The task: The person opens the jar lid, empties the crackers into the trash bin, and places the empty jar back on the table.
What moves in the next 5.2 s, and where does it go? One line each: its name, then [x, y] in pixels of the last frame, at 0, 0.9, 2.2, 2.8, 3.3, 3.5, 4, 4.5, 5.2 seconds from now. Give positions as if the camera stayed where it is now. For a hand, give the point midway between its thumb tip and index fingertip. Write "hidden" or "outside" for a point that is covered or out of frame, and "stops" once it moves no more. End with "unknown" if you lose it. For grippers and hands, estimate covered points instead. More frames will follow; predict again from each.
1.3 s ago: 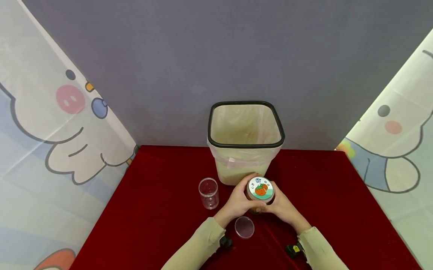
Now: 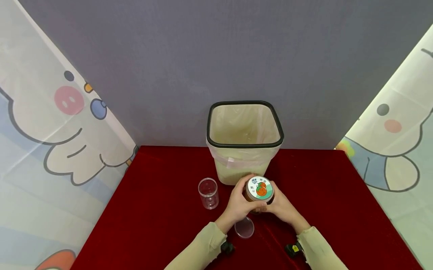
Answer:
round lid with orange fruit label: [260, 189] [253, 184] [244, 191] [244, 200] [243, 203] stops
wide clear plastic jar: [258, 201] [261, 198] [270, 194] stops
left hand: [261, 191] [253, 187] [245, 193] [244, 203] [244, 204] [245, 202] [253, 206] [254, 204] [215, 147]
right hand: [261, 198] [260, 198] [271, 197] stops

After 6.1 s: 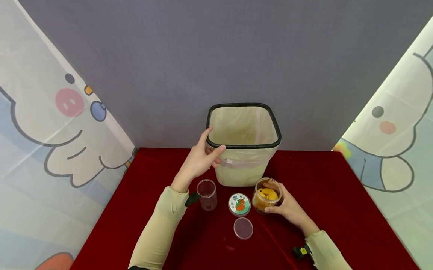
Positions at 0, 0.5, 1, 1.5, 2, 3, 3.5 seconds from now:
wide clear plastic jar: [267, 195] [266, 195] [270, 194] [280, 188] [296, 174] [303, 136] [294, 119]
bunch of yellow crackers: [267, 197] [266, 197] [270, 196] [279, 191] [295, 179] [304, 142] [296, 126]
right hand: [268, 198] [267, 197] [271, 195] [282, 188] [299, 173] [306, 131] [296, 114]

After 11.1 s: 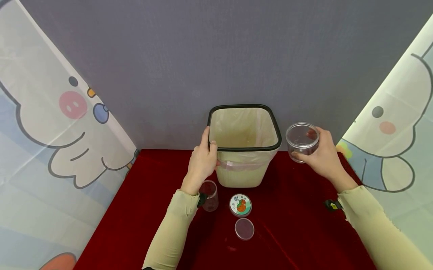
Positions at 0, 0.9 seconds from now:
wide clear plastic jar: [302, 143] [290, 172]
right hand: [304, 142] [293, 172]

